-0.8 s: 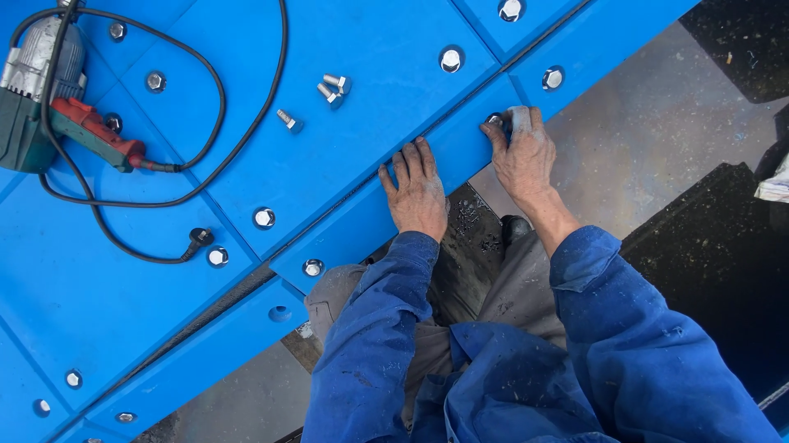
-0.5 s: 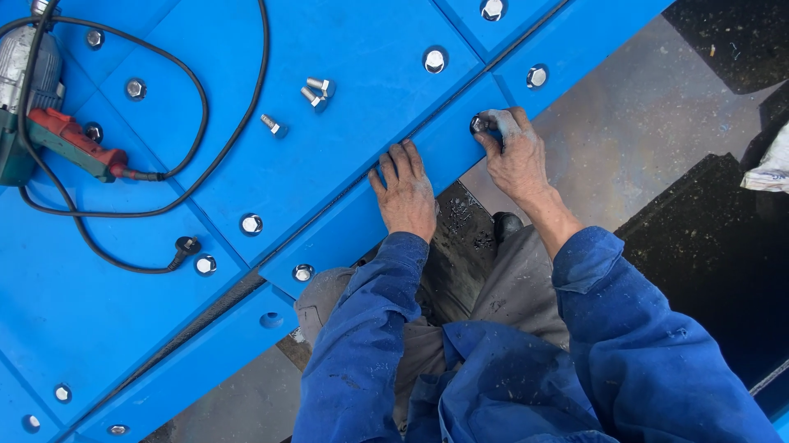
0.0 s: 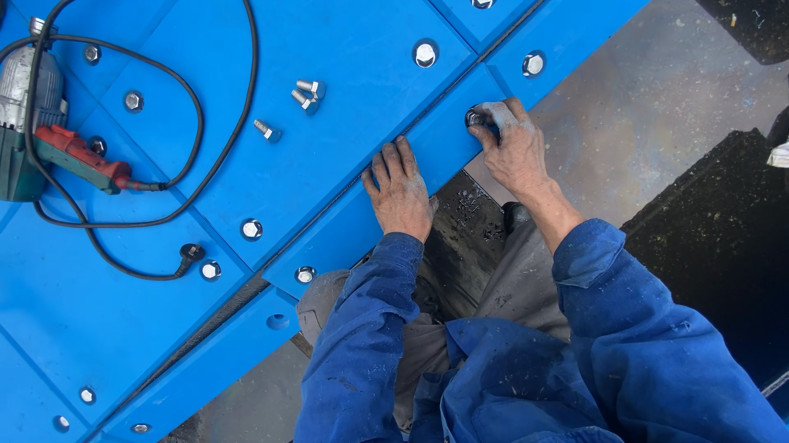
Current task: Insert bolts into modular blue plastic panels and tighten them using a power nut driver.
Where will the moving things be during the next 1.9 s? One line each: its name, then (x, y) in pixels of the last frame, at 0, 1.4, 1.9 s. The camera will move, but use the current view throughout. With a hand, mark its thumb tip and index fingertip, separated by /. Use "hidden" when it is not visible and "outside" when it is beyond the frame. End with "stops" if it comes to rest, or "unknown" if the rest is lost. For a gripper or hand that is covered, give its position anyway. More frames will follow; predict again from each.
right hand: (469, 129)/(479, 114) (468, 115)/(488, 106) (488, 125)/(498, 111)

